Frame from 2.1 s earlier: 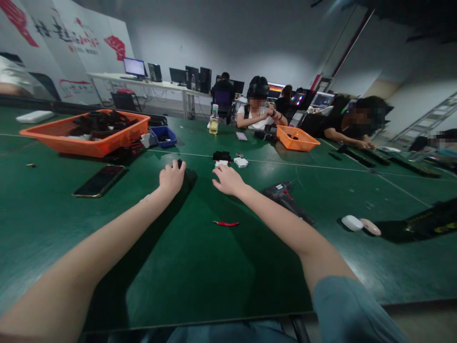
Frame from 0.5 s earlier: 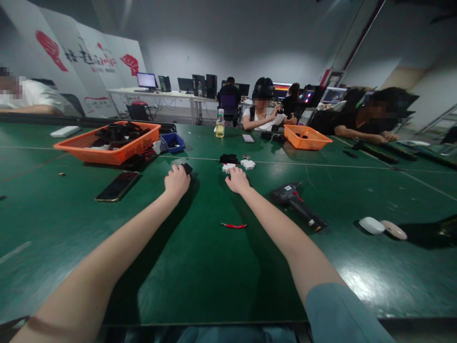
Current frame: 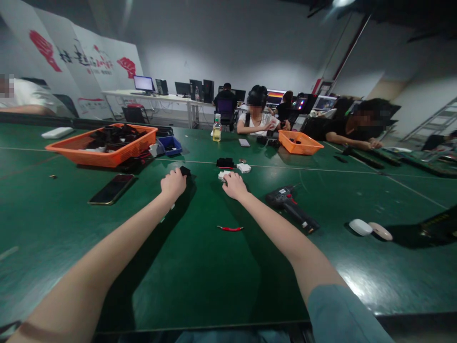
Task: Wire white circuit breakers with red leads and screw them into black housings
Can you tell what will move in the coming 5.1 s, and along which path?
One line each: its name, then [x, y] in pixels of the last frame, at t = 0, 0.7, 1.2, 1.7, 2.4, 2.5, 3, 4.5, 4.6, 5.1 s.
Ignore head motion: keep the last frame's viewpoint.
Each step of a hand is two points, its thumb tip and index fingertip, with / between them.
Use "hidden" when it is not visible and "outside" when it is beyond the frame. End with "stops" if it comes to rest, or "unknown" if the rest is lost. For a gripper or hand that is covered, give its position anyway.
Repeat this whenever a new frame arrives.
white circuit breaker with green switch: [224, 176] [228, 218] stops
short red lead: [226, 169] [226, 169] [226, 169] [224, 169] [226, 198] [227, 202] stops
black plastic housing: [225, 163] [225, 163] [225, 163] [225, 163] [225, 163] [225, 163] [223, 162] [244, 208] [246, 207] [252, 215]
black plastic housing: [184, 171] [186, 177] [186, 174] [186, 175] [187, 175] [187, 176] [187, 176] [187, 179] stops
left hand: [187, 176]/[180, 173] [187, 182]/[184, 173] [184, 186]/[185, 172] [183, 185]/[184, 171] [182, 183]/[185, 172] [182, 184]/[186, 172] [183, 185]/[186, 172] [188, 182]/[184, 173] stops
right hand: [225, 184]/[224, 180] [225, 189]/[224, 186] [227, 171]/[229, 168] [227, 171]/[229, 168] [234, 200]/[233, 199] [235, 203]/[235, 203] [225, 163]/[225, 159] [246, 212]/[245, 201] [248, 210]/[248, 198] [243, 207]/[245, 197]

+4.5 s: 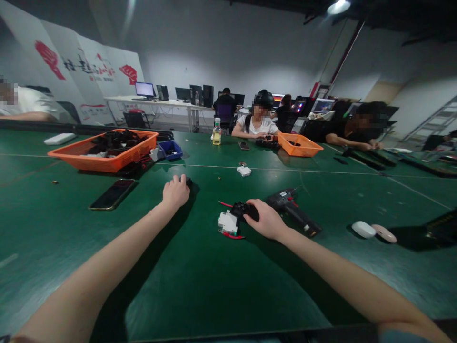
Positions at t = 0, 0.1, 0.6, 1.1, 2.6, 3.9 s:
black plastic housing: [245, 212] [246, 210] [253, 218] stops
black plastic housing: [187, 183] [187, 183] [185, 185] [185, 189] hidden [164, 196]
left hand: [188, 185]/[184, 177] [187, 186]/[183, 175] [187, 186]/[183, 178] [186, 186]/[182, 183] [197, 189]/[200, 184] [197, 187]/[187, 189]
right hand: [247, 215]/[246, 204] [248, 213]/[248, 202] [244, 210]/[246, 200] [214, 183]/[214, 175] [261, 216]/[260, 219] [259, 215]/[258, 218]

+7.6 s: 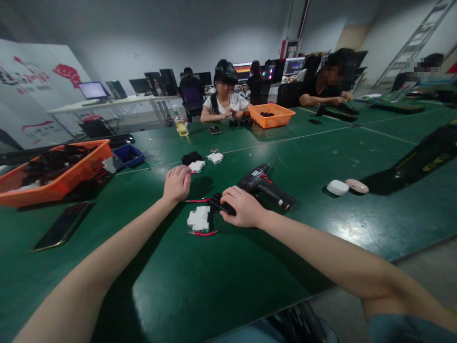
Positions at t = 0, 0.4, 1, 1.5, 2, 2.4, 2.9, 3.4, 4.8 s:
white circuit breaker with green switch: [199, 220] [201, 219] [202, 221] [200, 228] [200, 227] [201, 227] [202, 226] [187, 223] [199, 220]
short red lead: [198, 201] [198, 201] [198, 201] [197, 201] [210, 199] [207, 195] stops
black plastic housing: [222, 205] [220, 205] [211, 196] [203, 195] stops
left hand: [189, 176]/[192, 172] [188, 238]/[200, 221] [187, 244]/[201, 225] [181, 233]/[193, 220] [181, 237]/[191, 212] [183, 232]/[192, 212] [187, 232]/[194, 213] [179, 226]/[178, 207] [182, 223]/[192, 214]
right hand: [223, 213]/[221, 206] [227, 211]/[219, 199] [225, 199]/[220, 189] [215, 211]/[205, 201] [217, 213]/[214, 214] [218, 212]/[213, 209] [218, 210]/[213, 202] [218, 210]/[214, 203] [214, 218]/[213, 217]

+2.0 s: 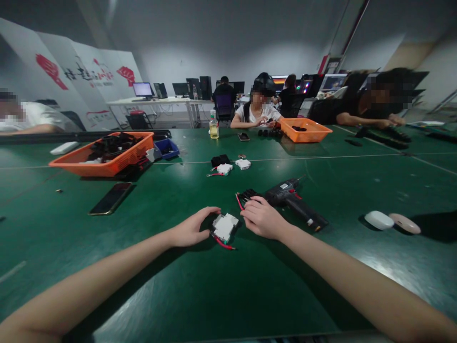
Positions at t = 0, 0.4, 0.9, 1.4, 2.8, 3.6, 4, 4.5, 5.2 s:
white circuit breaker with green switch: [225, 227] [226, 227] [226, 226] [215, 220] [225, 220] [234, 220] stops
short red lead: [224, 245] [224, 245] [224, 245] [224, 245] [224, 245] [221, 245] [219, 238] [207, 213] [205, 215]
left hand: [209, 231]/[221, 210] [212, 227]/[222, 211] [216, 228]/[223, 212] [212, 221]/[212, 204] [213, 219]/[222, 213] [216, 251]/[218, 228] [216, 240]/[215, 235] [208, 204]/[209, 224] [207, 204]/[192, 226]
right hand: [246, 217]/[241, 217] [246, 217]/[241, 212] [246, 214]/[242, 206] [246, 214]/[242, 207] [246, 221]/[244, 220] [244, 227]/[243, 224] stops

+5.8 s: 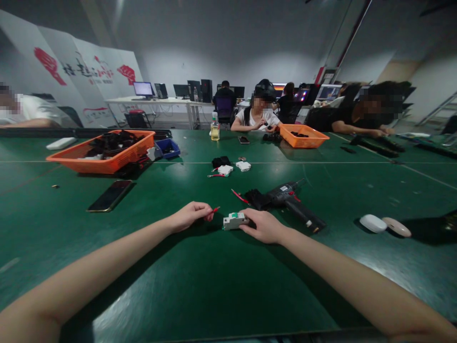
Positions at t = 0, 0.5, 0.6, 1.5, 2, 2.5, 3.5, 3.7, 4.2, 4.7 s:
white circuit breaker with green switch: [235, 221] [247, 208] [247, 208] [247, 204] [236, 219] [236, 220] [236, 221] [236, 221] [236, 221] [238, 218]
short red lead: [212, 212] [211, 208] [211, 209] [211, 208] [213, 218] stops
left hand: [213, 211]/[209, 219] [212, 208]/[212, 210] [212, 208]/[212, 210] [212, 208]/[213, 210] [214, 220]/[215, 220] stops
right hand: [242, 228]/[242, 223] [248, 215]/[246, 209] [248, 215]/[246, 209] [249, 212]/[247, 205] [244, 223]/[239, 216] [243, 224]/[238, 218] [244, 227]/[241, 223] [244, 226]/[241, 222] [244, 227]/[240, 222] [245, 224]/[241, 218]

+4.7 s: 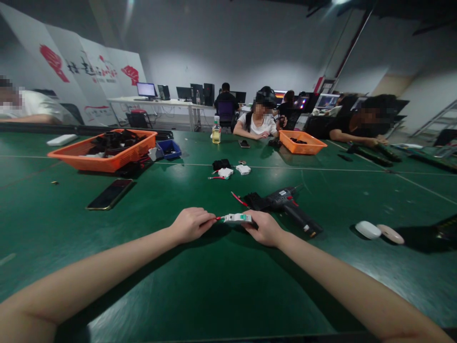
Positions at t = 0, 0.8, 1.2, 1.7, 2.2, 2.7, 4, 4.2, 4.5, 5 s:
white circuit breaker with green switch: [237, 218] [236, 222] [234, 225] [233, 225] [231, 227] [231, 227] [231, 229] [229, 224] [223, 213] [221, 213]
short red lead: [216, 219] [217, 222] [217, 225] [217, 225] [213, 229] [213, 228] [212, 229] [210, 224] [208, 214] [203, 215]
black and red cordless screwdriver: [290, 207] [290, 207] [290, 207] [290, 207] [290, 207] [290, 207] [291, 206] [291, 205] [293, 200] [270, 201]
left hand: [213, 221]/[215, 219] [214, 224]/[216, 221] [214, 227]/[216, 224] [215, 228]/[218, 226] [219, 233]/[220, 230] [220, 234]/[222, 229] [218, 233]/[222, 229] [216, 227]/[219, 223] [209, 217]/[213, 213] [210, 219]/[211, 215]
right hand: [244, 224]/[240, 219] [243, 227]/[239, 223] [242, 230]/[239, 226] [240, 232]/[237, 227] [237, 233]/[235, 229] [237, 235]/[235, 229] [281, 209]/[293, 207] [279, 209]/[290, 208] [282, 200]/[291, 206] [274, 184]/[257, 207]

